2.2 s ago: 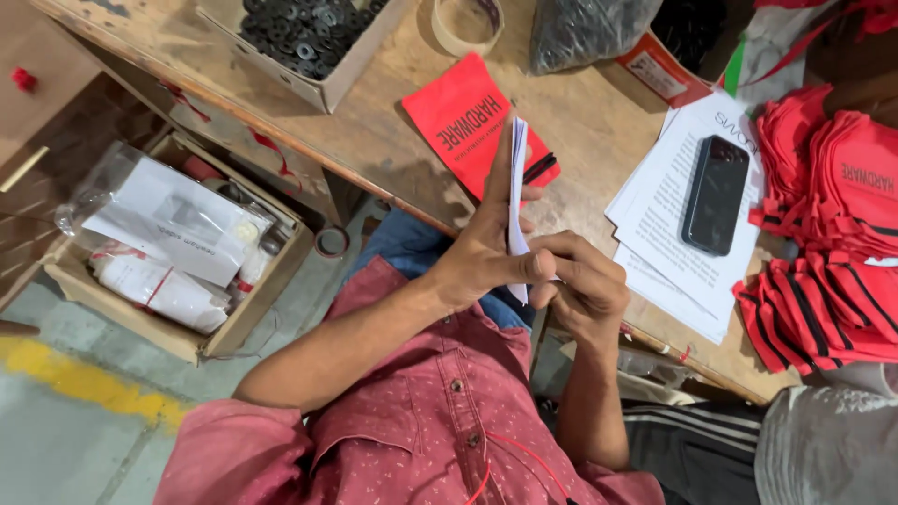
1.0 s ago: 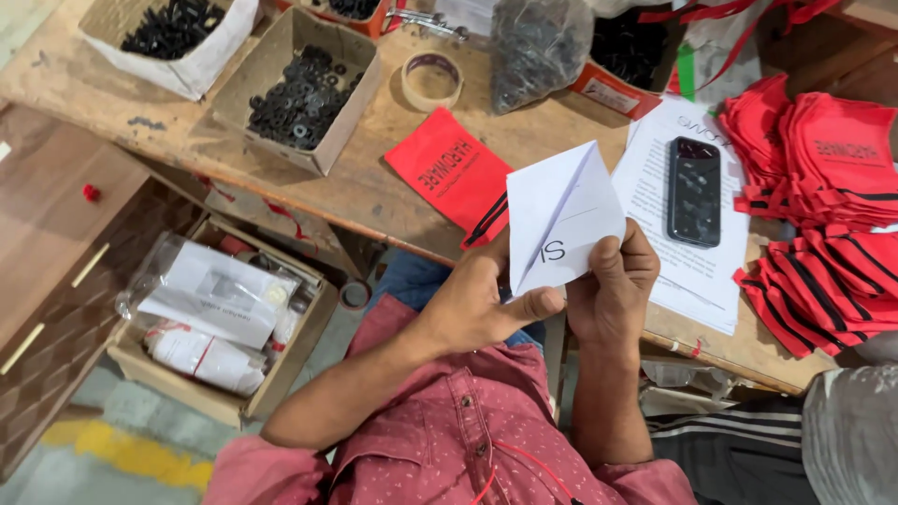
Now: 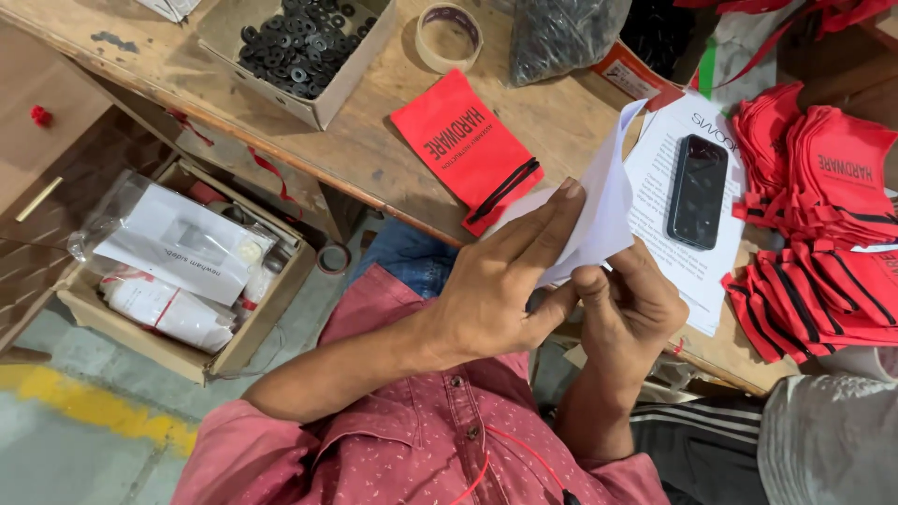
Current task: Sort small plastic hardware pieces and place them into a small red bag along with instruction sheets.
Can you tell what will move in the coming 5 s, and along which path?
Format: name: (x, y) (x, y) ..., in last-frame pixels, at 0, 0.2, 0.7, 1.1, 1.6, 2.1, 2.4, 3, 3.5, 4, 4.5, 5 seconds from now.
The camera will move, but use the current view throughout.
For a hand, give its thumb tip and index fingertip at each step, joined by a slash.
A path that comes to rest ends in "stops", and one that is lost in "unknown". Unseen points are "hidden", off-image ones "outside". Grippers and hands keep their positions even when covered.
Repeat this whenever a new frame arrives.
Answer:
folded white instruction sheet: (592, 210) (606, 208) (572, 222) (567, 211) (570, 206) (564, 207) (563, 208) (533, 207) (596, 197) (580, 202) (569, 199) (563, 197)
left hand: (573, 289)/(572, 184) (572, 267)/(560, 207) (460, 154)/(491, 153) (459, 144)/(488, 141) (461, 138)/(486, 144) (458, 143)/(484, 145) (461, 144)/(487, 151) (481, 175)/(507, 169) (552, 243)/(556, 216) (507, 182)/(512, 187) stops
right hand: (577, 266)/(602, 233) (616, 250)/(618, 231) (746, 229)/(753, 235) (736, 217)/(750, 216) (736, 214)/(756, 212) (731, 218)/(746, 218) (733, 214)/(747, 219) (563, 270)/(592, 210) (582, 273)/(606, 231) (743, 219)/(697, 194) (724, 208)/(681, 209) (717, 206)/(679, 214)

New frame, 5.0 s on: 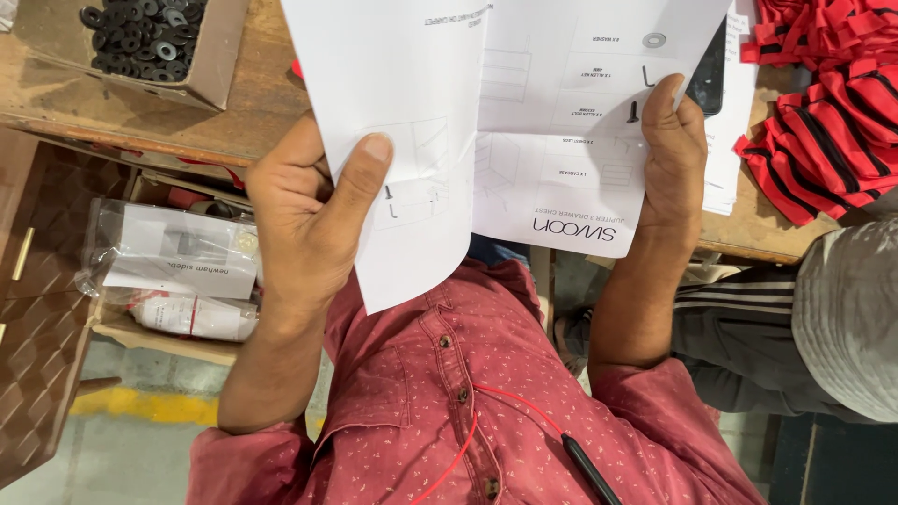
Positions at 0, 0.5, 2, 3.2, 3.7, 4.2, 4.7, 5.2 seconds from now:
folded white instruction sheet: (478, 129) (550, 156) (556, 112) (558, 106) (507, 138) (500, 131) stops
red HARDWARE drawstring bag: (296, 67) (296, 67) (395, 64) (405, 80) (401, 89) (394, 71) stops
left hand: (376, 144)/(391, 144) (452, 174)/(487, 123) (440, 120)/(432, 105) (433, 116)/(422, 120) (439, 131)/(428, 133) (434, 114)/(419, 116) (439, 117)/(421, 121) (439, 115)/(420, 126)
right hand: (678, 77)/(636, 101) (639, 121)/(598, 95) (577, 139)/(580, 129) (573, 129)/(576, 109) (530, 163)/(544, 129) (519, 154)/(530, 121) (517, 147)/(525, 110) (518, 145)/(537, 94)

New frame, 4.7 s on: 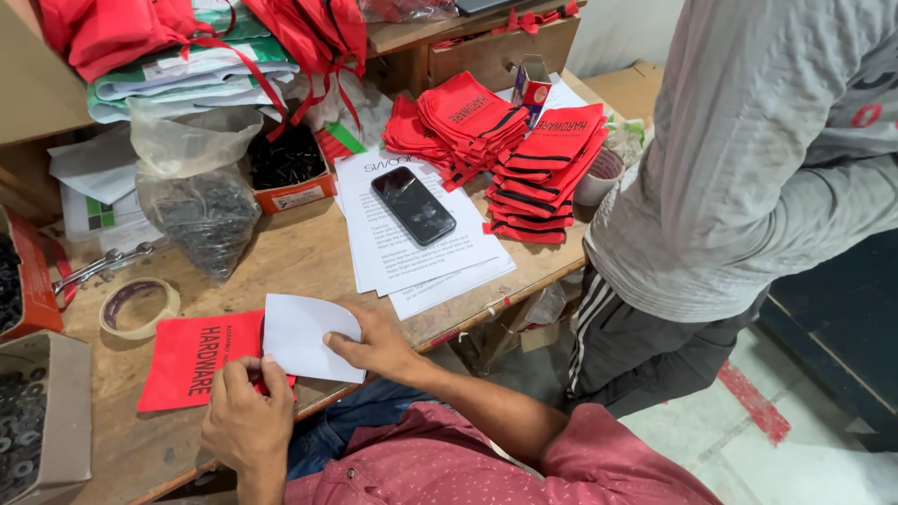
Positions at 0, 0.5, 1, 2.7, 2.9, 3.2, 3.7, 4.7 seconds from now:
folded white instruction sheet: (310, 337) (311, 335) (295, 349) (302, 343) stops
right hand: (327, 340)/(321, 314) (329, 338)/(324, 301) (318, 358)/(303, 320) (374, 150)/(390, 109) unknown

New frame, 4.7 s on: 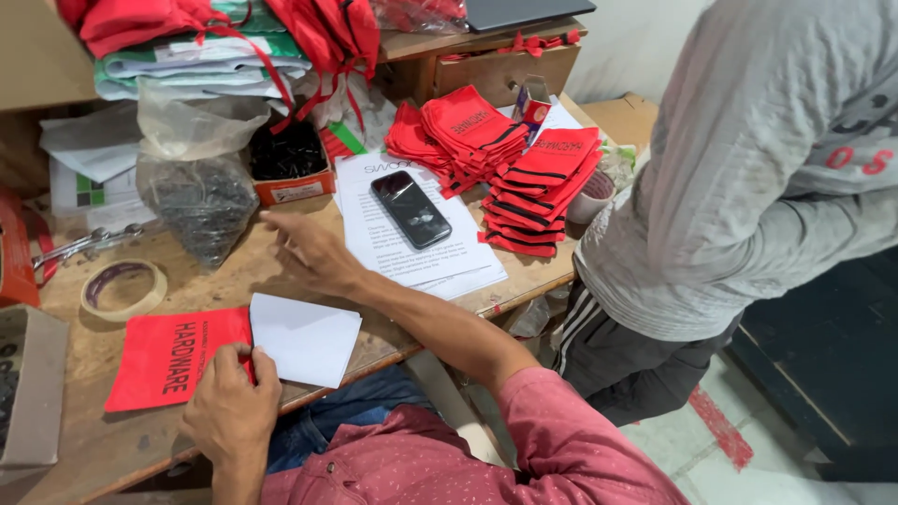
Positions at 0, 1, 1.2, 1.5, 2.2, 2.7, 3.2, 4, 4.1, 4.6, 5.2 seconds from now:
right hand: (275, 250)/(267, 217) (271, 273)/(284, 269) (271, 271)/(285, 268) (274, 252)/(273, 238) (284, 262)/(270, 235) (297, 238)/(299, 187) (282, 255)/(279, 200) (295, 249)/(307, 188) (294, 251)/(304, 189) (293, 252)/(303, 189) (288, 248)/(285, 201)

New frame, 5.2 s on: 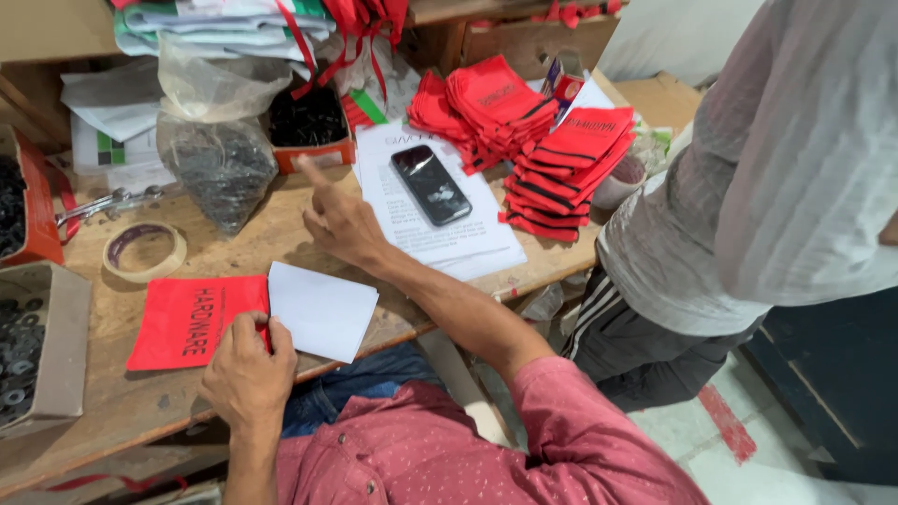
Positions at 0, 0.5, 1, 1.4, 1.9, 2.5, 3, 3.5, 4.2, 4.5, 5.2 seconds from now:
folded white instruction sheet: (321, 311) (321, 311) (321, 311) (321, 311) (321, 311) (321, 311) (318, 318) (321, 315) (321, 317) (322, 326) (324, 352)
red HARDWARE drawstring bag: (201, 321) (197, 319) (200, 318) (190, 327) (206, 323) (199, 322) (199, 324) (205, 317) (201, 322) (171, 354) (192, 351)
right hand: (307, 212)/(305, 161) (298, 218)/(291, 181) (294, 221)/(290, 211) (615, 346)/(610, 315) (740, 440)/(746, 413) (709, 437)/(741, 425) (311, 299)/(302, 256) (304, 279)/(296, 263) (305, 282)/(292, 269) (305, 291)/(293, 280) (296, 322)/(286, 308)

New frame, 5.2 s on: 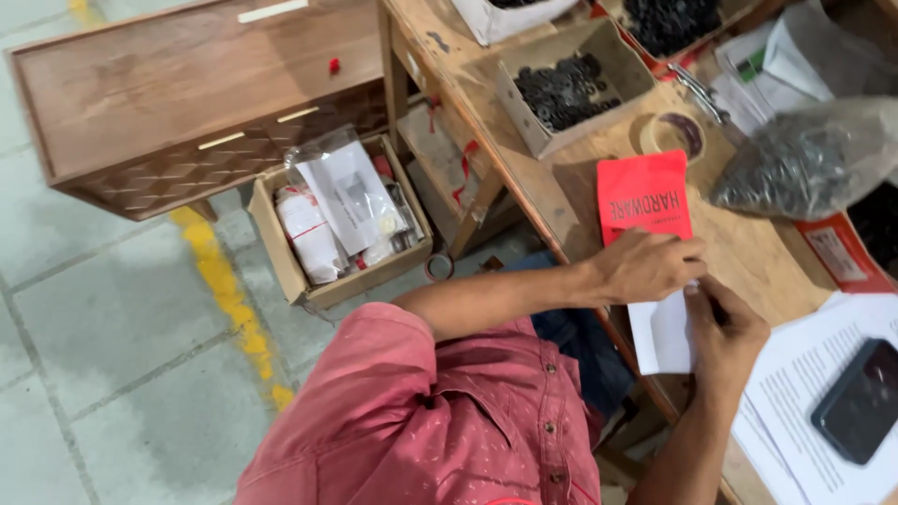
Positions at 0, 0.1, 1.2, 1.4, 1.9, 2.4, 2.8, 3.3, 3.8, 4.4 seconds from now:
folded white instruction sheet: (664, 325) (664, 326) (687, 313) (689, 307) (685, 295) (672, 295) (668, 296) (661, 292) (664, 288) (671, 284)
red HARDWARE drawstring bag: (644, 205) (645, 203) (684, 197) (701, 194) (737, 220) (692, 223) (685, 221) (663, 218) (671, 226) (699, 241)
left hand: (687, 278)/(688, 273) (685, 278)/(687, 273) (709, 268)/(728, 256) (702, 262)/(724, 250) (730, 286)/(755, 274) (715, 277)/(734, 267) (696, 285)/(714, 274) (686, 281)/(704, 276) (686, 278)/(702, 273) (702, 267)/(715, 258)
right hand: (694, 292)/(704, 277) (695, 289)/(707, 277) (725, 339)/(723, 335) (737, 332)/(733, 328) (727, 316)/(743, 304) (695, 311)/(725, 289) (698, 297)/(716, 293) (688, 295)/(701, 290) (687, 295)/(701, 284) (694, 296)/(707, 297)

